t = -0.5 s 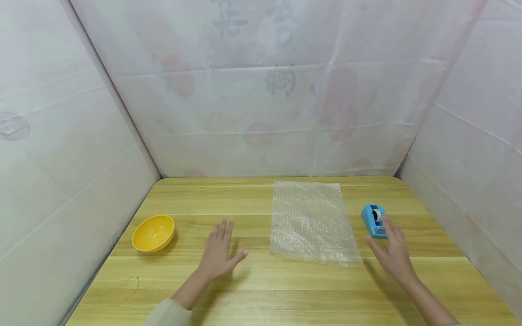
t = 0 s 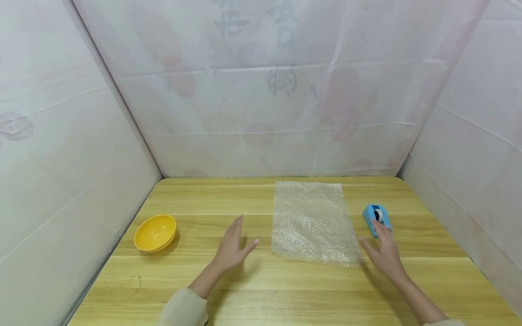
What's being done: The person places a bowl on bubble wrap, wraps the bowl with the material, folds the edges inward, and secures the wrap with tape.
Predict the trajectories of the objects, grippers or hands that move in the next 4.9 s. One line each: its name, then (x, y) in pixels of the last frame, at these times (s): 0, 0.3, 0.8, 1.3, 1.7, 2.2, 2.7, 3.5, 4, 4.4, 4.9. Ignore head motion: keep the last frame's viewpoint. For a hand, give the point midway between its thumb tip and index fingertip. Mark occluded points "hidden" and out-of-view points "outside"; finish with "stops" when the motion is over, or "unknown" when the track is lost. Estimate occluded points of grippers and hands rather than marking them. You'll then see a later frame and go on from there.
left hand: (252, 229) (256, 228) (265, 228) (267, 228) (271, 232) (280, 240) (279, 243) (277, 244) (277, 245) (273, 249) (273, 249)
right hand: (373, 230) (371, 232) (369, 235) (371, 234) (369, 235) (364, 239) (364, 240) (363, 239) (363, 239) (360, 242) (360, 242)

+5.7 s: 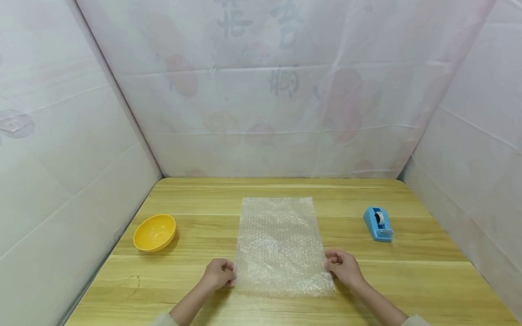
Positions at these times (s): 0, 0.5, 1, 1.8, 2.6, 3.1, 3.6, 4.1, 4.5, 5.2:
yellow bowl: (154, 233) (154, 233) (154, 233) (154, 233) (156, 233) (161, 232) (177, 230) (195, 227) (209, 226) (234, 224)
left hand: (237, 278) (207, 263) (156, 244) (143, 251) (142, 251) (148, 247) (162, 245) (180, 241) (194, 237) (220, 235)

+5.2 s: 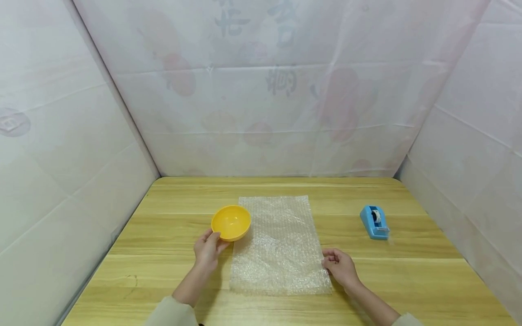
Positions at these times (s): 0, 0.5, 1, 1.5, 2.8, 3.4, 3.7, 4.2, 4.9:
yellow bowl: (231, 223) (249, 224) (263, 225) (276, 226) stops
left hand: (217, 234) (235, 234) (251, 234) (263, 233) stops
right hand: (329, 262) (328, 261) (329, 261) (329, 261) (328, 262) (322, 265) (318, 250) (305, 235) (292, 244)

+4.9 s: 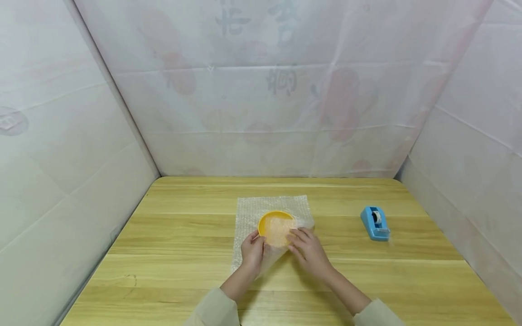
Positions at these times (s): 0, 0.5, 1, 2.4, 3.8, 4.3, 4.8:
left hand: (264, 237) (253, 235) (254, 235) (244, 212) (273, 212) (285, 227) (287, 242)
right hand: (292, 245) (288, 249) (289, 253) stops

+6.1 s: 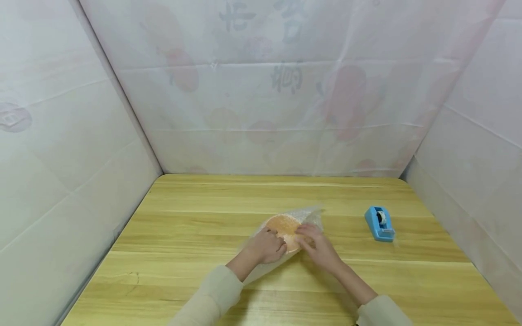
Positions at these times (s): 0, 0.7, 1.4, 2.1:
right hand: (301, 238) (336, 210) (331, 208) (330, 207)

